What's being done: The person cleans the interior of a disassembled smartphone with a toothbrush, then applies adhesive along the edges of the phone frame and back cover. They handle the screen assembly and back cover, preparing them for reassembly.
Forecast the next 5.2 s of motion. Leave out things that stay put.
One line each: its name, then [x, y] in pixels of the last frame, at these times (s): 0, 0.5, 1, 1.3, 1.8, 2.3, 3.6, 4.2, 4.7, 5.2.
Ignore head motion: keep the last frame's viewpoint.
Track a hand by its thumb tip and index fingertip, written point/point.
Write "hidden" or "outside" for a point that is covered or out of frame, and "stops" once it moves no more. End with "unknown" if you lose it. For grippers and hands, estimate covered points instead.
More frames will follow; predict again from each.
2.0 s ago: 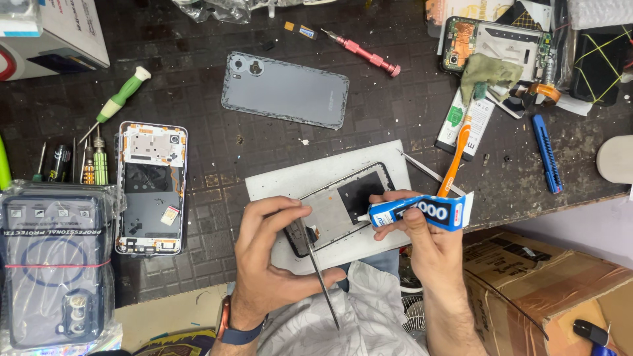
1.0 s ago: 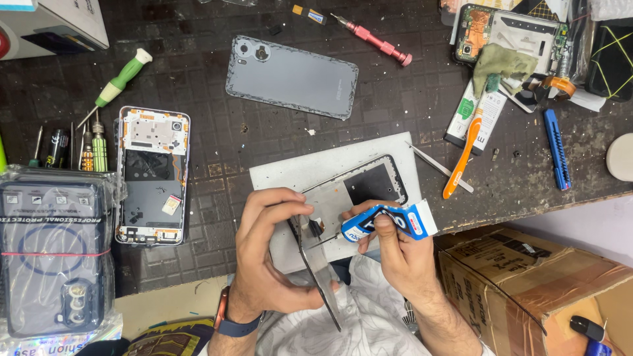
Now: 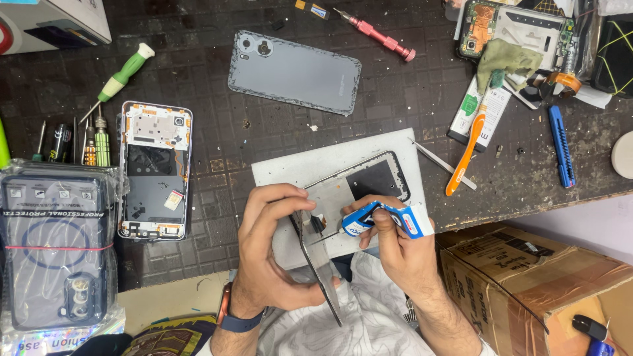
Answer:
blue and white glue tube: [385, 216] [383, 216] [381, 217] [379, 218] [384, 218] [394, 216] [417, 211] [429, 207] [439, 204] [450, 202]
right hand: [377, 207]/[357, 206] [374, 207]/[356, 202] [370, 208]/[356, 203] [370, 207]/[356, 202] [376, 206]/[360, 202] [388, 207]/[372, 200] [412, 202]/[396, 192] [426, 197]/[408, 190] [436, 193]/[419, 186] [447, 191]/[427, 185]

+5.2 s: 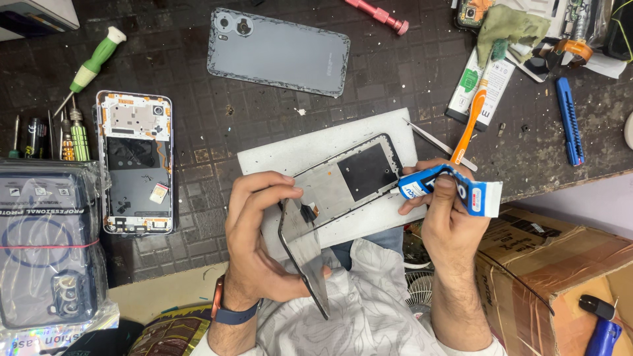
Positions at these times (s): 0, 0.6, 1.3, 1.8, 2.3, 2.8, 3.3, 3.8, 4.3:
blue and white glue tube: [447, 185] [458, 181] [472, 177] [471, 176] [473, 178] [354, 243] [339, 233] [339, 230] [342, 227]
right hand: [444, 174]/[424, 168] [457, 171]/[435, 162] [471, 166]/[449, 158] [467, 168]/[451, 155] [470, 166]/[454, 154] [346, 240]/[360, 233] [331, 236]/[353, 233] [331, 224]/[351, 230] [334, 224]/[352, 226]

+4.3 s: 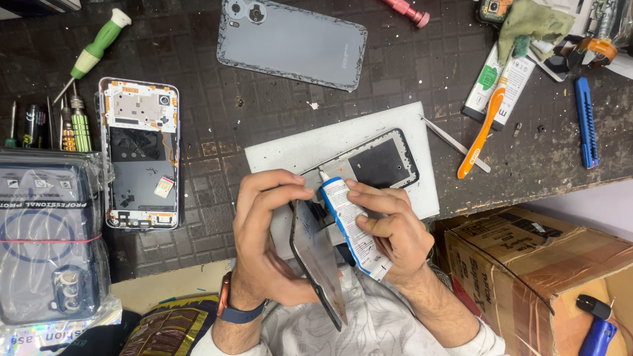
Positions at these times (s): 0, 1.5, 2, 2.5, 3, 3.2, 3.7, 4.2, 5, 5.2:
blue and white glue tube: [353, 226] [393, 202] [400, 198] [404, 196] [415, 193] [427, 186] [467, 192] [462, 198] [459, 175] [462, 180]
phone screen panel: [318, 263] [314, 263] [314, 262] [312, 263] [313, 260] [305, 261] [300, 237] [298, 238] [292, 250] [289, 249]
left hand: [343, 271]/[307, 192] [339, 267]/[304, 192] [340, 268]/[305, 191] [339, 268]/[304, 193] [341, 265]/[305, 191] [341, 262]/[300, 189] [321, 239]/[301, 175] [316, 248]/[302, 175] [322, 262]/[295, 181] [327, 262]/[294, 183]
right hand: [344, 224]/[363, 226] [387, 190]/[406, 203] [396, 182]/[414, 199] [402, 178]/[417, 196] [409, 181]/[431, 194] [419, 181]/[444, 186] [452, 182]/[464, 179] [450, 192]/[456, 172] [464, 164]/[453, 148] [469, 166]/[456, 150]

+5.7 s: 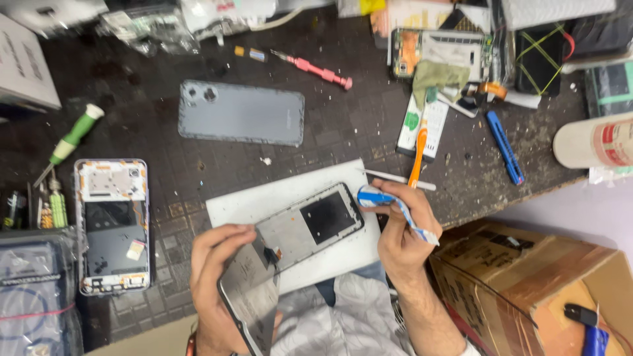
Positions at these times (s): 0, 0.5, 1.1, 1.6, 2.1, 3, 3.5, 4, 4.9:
blue and white glue tube: [397, 207] [396, 205] [393, 204] [391, 202] [388, 202] [381, 205] [382, 204] [398, 204] [380, 242]
phone screen panel: [250, 297] [253, 292] [254, 298] [254, 297] [252, 297] [254, 298] [254, 299] [259, 296] [266, 300]
right hand: [396, 196]/[387, 184] [396, 195]/[386, 182] [392, 193]/[385, 181] [388, 192]/[383, 180] [382, 192]/[380, 180] [375, 194]/[372, 182] [374, 195]/[372, 182] [386, 197]/[387, 182] [373, 238]/[393, 243]

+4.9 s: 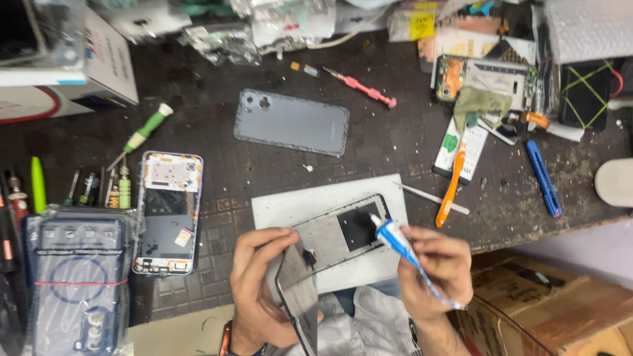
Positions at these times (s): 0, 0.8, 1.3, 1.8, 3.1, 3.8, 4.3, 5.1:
blue and white glue tube: [410, 257] [392, 271] [385, 282] [338, 269] [327, 270] [334, 270] [393, 281] [400, 277]
phone screen panel: [298, 297] [299, 277] [294, 293] [295, 299] [291, 303] stops
left hand: [317, 304]/[293, 237] [284, 293]/[290, 234] [326, 305]/[291, 236] [323, 305]/[291, 238] [321, 311]/[287, 243] [321, 312]/[287, 243] [322, 313]/[288, 244] [328, 308]/[289, 246]
right hand: [404, 252]/[423, 259] [395, 266]/[401, 257] [367, 268]/[380, 263] [328, 263]/[332, 257] [318, 268]/[324, 262] [326, 262]/[331, 260] [381, 269]/[397, 270] [386, 265]/[405, 258]

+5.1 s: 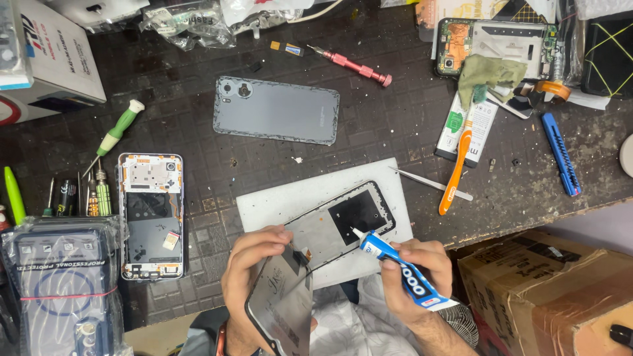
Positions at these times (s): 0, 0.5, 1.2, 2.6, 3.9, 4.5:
blue and white glue tube: [404, 271] [449, 266] [467, 262] [459, 260] [459, 260] [416, 300]
phone screen panel: [281, 304] [307, 299] [359, 227] [340, 205] [351, 208] [344, 202]
left hand: [322, 312]/[279, 246] [324, 308]/[298, 247] [361, 254]/[335, 202] [377, 210]/[316, 207] [331, 197]/[314, 174] [324, 191]/[314, 164]
right hand: [388, 257]/[408, 251] [454, 257]/[438, 242] [472, 258]/[464, 239] [465, 255]/[455, 237] [465, 254]/[454, 236] [408, 302]/[408, 282]

